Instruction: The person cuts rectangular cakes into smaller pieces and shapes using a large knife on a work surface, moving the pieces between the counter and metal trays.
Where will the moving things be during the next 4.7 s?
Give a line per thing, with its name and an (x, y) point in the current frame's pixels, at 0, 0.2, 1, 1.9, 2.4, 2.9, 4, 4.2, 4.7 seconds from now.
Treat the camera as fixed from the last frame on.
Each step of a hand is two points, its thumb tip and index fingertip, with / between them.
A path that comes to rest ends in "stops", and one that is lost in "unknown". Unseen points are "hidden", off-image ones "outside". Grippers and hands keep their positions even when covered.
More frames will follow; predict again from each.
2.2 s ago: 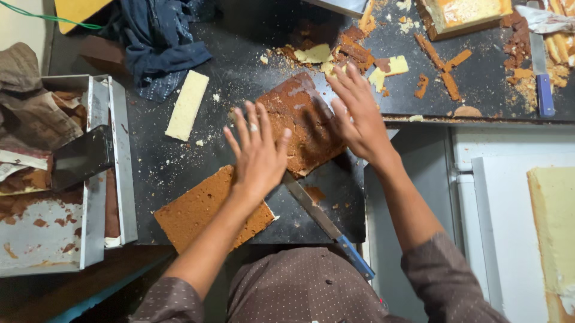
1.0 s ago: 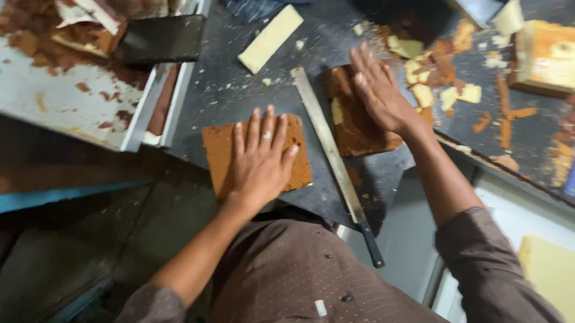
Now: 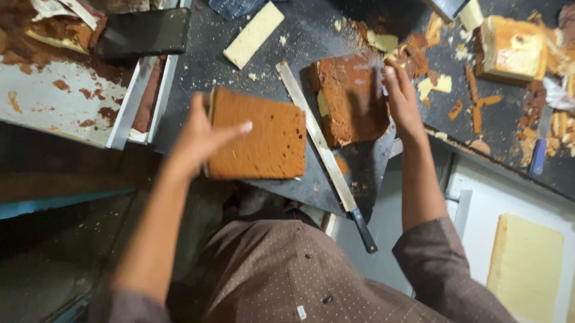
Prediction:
dark brown crusted cake block: (350, 99) (350, 99) (326, 98) (321, 95) (324, 103) (372, 65) stops
orange-brown layered cake slab: (256, 135) (251, 111) (259, 124) (218, 125) (215, 119) (215, 119) (215, 119) hidden hidden
long knife with dark blue handle: (326, 157) (326, 157) (326, 157) (326, 157) (308, 164) (377, 240) (488, 126) (533, 135) (537, 136)
pale yellow cake block: (512, 50) (512, 50) (512, 50) (512, 50) (512, 50) (512, 50) (512, 50) (512, 50) (521, 89)
left hand: (248, 131)/(209, 98) (253, 101)/(252, 65) (265, 116)/(247, 83) (214, 120)/(197, 112) (329, 89)/(314, 41) (333, 153)/(335, 99) (465, 109)/(459, 74) (499, 85)/(498, 57) (508, 91)/(498, 66)
right hand: (388, 68)/(387, 56) (377, 77)/(382, 59) (324, 104)/(322, 75) (348, 144)/(368, 119) (312, 201)/(321, 173) (390, 281)/(383, 260) (461, 156)/(460, 152) (500, 152)/(499, 147) (504, 155)/(506, 145)

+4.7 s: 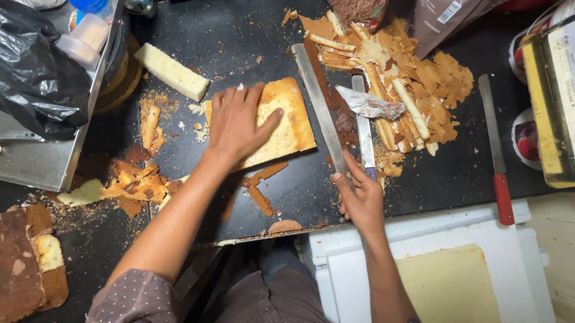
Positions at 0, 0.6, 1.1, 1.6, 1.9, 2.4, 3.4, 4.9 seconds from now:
long knife with dark blue handle: (335, 153) (340, 166) (336, 169) (328, 167) (332, 167) (333, 181) (313, 180) (290, 202)
pale yellow cake block: (262, 122) (266, 124) (262, 125) (264, 132) (271, 130) (271, 130) (273, 134) (265, 122)
left hand: (279, 110)/(259, 81) (300, 118)/(284, 86) (300, 116)/(285, 85) (298, 115)/(282, 86) (283, 120)/(266, 93) (282, 119)/(266, 93) (254, 130)/(227, 113) (192, 144)/(185, 121)
right hand: (334, 177)/(344, 151) (339, 187)/(347, 164) (332, 192)/(342, 169) (324, 187)/(334, 161) (333, 194)/(342, 169) (331, 206)/(341, 180) (314, 208)/(322, 180) (294, 234)/(300, 203)

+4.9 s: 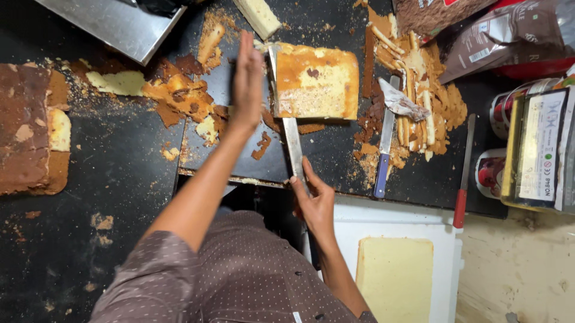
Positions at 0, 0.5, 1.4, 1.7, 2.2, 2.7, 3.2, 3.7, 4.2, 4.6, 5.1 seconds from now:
dark brown crusted cake block: (20, 129) (20, 129) (20, 129) (20, 129) (20, 129) (20, 129) (20, 129) (49, 112) (17, 113) (17, 113) (16, 119)
long knife with dark blue handle: (294, 153) (349, 148) (355, 143) stops
pale yellow cake block: (314, 83) (314, 83) (314, 83) (314, 83) (314, 83) (314, 83) (314, 83) (314, 83) (318, 70) (338, 87) (299, 140)
thin golden cake crust slice: (315, 81) (315, 81) (337, 75) (242, 160) (43, 202) (39, 214) (67, 224) stops
left hand: (256, 54)/(245, 33) (282, 59)/(273, 56) (326, 79)/(332, 62) (215, 177)/(227, 152) outside outside/(7, 197) outside outside outside outside outside
right hand: (292, 178)/(304, 156) (343, 184)/(350, 161) (373, 89)/(383, 75) (292, 164)/(281, 155) (92, 195)/(106, 168) (68, 208)/(76, 179) (3, 120)/(36, 94) outside (340, 64)/(361, 61) (360, 85)/(362, 74) (344, 188)/(368, 147)

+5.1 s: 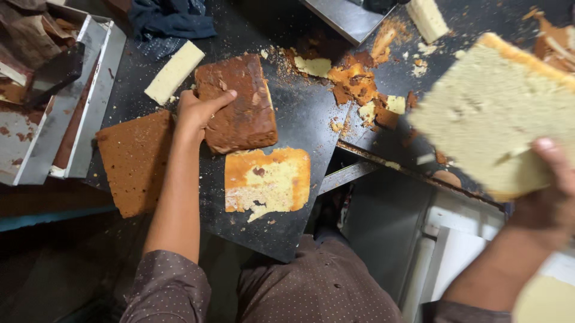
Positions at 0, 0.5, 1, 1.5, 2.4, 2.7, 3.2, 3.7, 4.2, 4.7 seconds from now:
dark brown crusted cake block: (235, 103) (221, 102) (219, 109) (226, 99) stops
pale yellow cake block: (499, 117) (308, 88) (290, 94) (292, 92) (305, 83) stops
thin golden cake crust slice: (267, 181) (267, 181) (267, 181) (267, 181) (281, 173) (288, 181) (303, 181) (207, 111) (23, 118) (23, 118)
left hand: (233, 96)/(222, 89) (212, 88)/(200, 83) (250, 101)/(232, 70) (247, 89)/(239, 74) (258, 158)/(227, 134) (270, 176)/(250, 171) (266, 182)/(273, 167) (108, 131)/(126, 110) outside (182, 147)/(152, 117)
right hand: (566, 153)/outside (346, 108)/(340, 104) (304, 102)/(314, 75) (300, 88)/(291, 80) (319, 180)/(329, 156) (312, 176)/(328, 155) (320, 182)/(320, 168) (188, 112)/(188, 93) (81, 105)/(60, 95) (387, 94)/(394, 74)

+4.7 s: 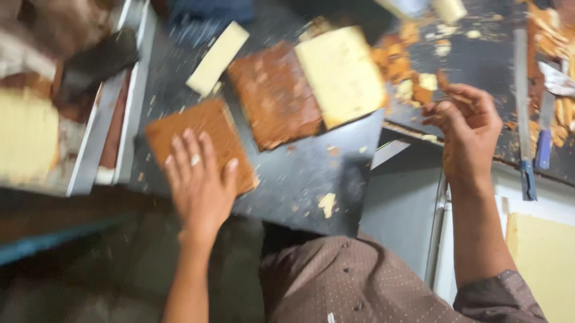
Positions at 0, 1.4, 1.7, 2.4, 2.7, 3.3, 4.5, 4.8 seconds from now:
dark brown crusted cake block: (275, 95) (275, 95) (275, 95) (278, 102) (286, 108) stops
orange-brown layered cake slab: (201, 153) (201, 153) (201, 153) (201, 153) (201, 153) (201, 153) (204, 152) (214, 156)
long knife with dark blue handle: (523, 115) (418, 139) (383, 134) (479, 159) (462, 142) (426, 162) (408, 123) (384, 137)
pale yellow cake block: (340, 76) (334, 96) (333, 106) (326, 120) (342, 128) (353, 120) (388, 84) (388, 84)
pile of cake trimmings: (402, 68) (402, 68) (394, 84) (549, 112) stops
left hand: (233, 163)/(200, 134) (386, 144)/(377, 115) (377, 167)/(381, 119) (362, 95)/(341, 68) (367, 107)/(351, 77) (374, 140)/(356, 106) (206, 152)/(181, 155) (204, 153)/(188, 149)
right hand: (441, 109)/(447, 92) (424, 129)/(429, 115) (383, 114)/(382, 102) (494, 149)/(496, 139) (473, 149)/(479, 137) (427, 169)/(425, 158) (405, 151)/(413, 151) (387, 165)/(393, 166)

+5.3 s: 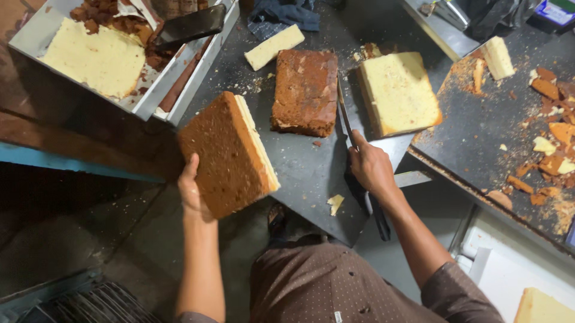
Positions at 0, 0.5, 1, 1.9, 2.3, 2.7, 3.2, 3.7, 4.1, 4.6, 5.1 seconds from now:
dark brown crusted cake block: (305, 92) (246, 114) (260, 117) (260, 117) (258, 115) (254, 143) (277, 144) (278, 145) (284, 150) (291, 151) (302, 153)
orange-brown layered cake slab: (228, 155) (298, 153) (342, 124) (342, 127) (347, 118) (365, 106) stops
long knife with dark blue handle: (354, 153) (352, 162) (401, 152) (398, 157) (339, 154) (348, 156) (329, 177) (321, 169) (315, 178) (340, 227) (344, 170)
pale yellow cake block: (400, 93) (400, 93) (436, 99) (427, 96) stops
left hand: (194, 158)/(214, 143) (270, 140)/(289, 129) (341, 107)/(313, 92) (346, 115)/(339, 98) (262, 97)/(244, 71) (243, 140)/(206, 131) (285, 140)/(271, 107) (305, 146)/(296, 119) (303, 152)/(293, 126) (307, 152)/(296, 125) (282, 185)/(277, 132)
right hand: (352, 150)/(353, 132) (348, 163)/(351, 146) (396, 150)/(400, 136) (391, 169)/(396, 154) (329, 163)/(328, 146) (338, 177)/(344, 171) (331, 186)/(331, 165) (331, 200)/(331, 174) (333, 216)/(330, 181) (357, 265)/(350, 224) (337, 178)/(342, 178)

